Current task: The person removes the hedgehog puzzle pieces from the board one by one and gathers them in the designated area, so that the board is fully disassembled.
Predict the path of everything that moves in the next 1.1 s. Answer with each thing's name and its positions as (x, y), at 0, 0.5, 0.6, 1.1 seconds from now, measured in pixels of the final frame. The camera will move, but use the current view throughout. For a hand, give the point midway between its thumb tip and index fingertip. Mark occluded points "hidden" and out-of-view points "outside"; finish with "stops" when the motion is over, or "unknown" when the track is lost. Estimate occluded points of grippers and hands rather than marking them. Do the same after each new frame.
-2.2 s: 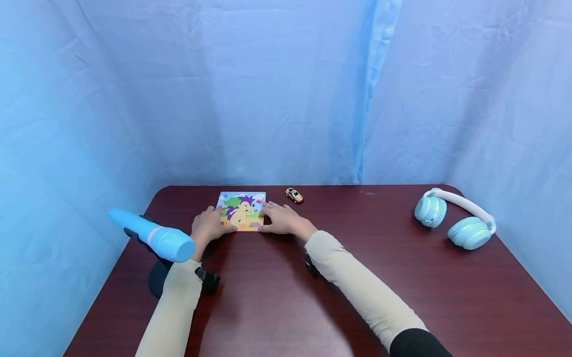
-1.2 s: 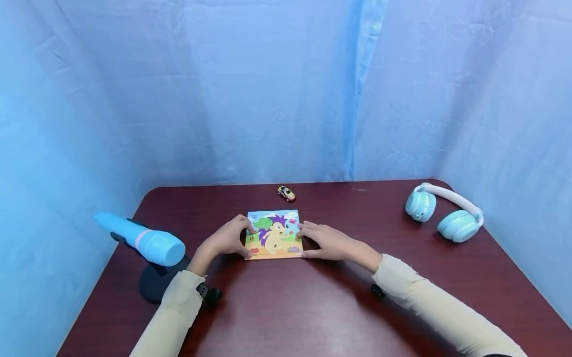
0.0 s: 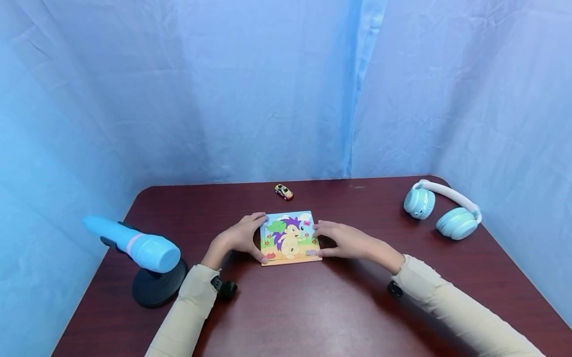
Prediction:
right hand: (319, 244) (305, 223) stops

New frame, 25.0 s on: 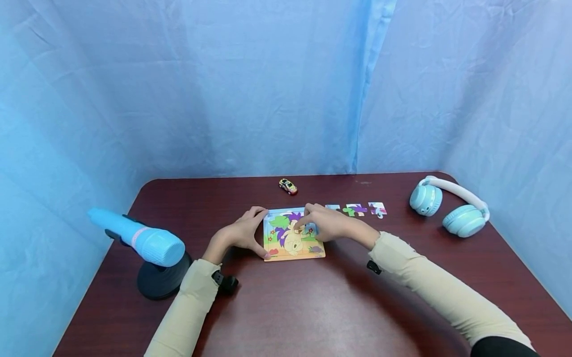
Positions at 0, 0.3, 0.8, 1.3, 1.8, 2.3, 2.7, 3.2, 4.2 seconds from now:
puzzle piece with hedgehog snout and flower: (307, 232) (307, 232) (314, 231) (329, 233) (352, 234) (371, 233) (380, 230) (383, 227) (381, 225)
right hand: (309, 234) (310, 234) (316, 232) (334, 234) (357, 234) (376, 233) (385, 231) (388, 228) (371, 225)

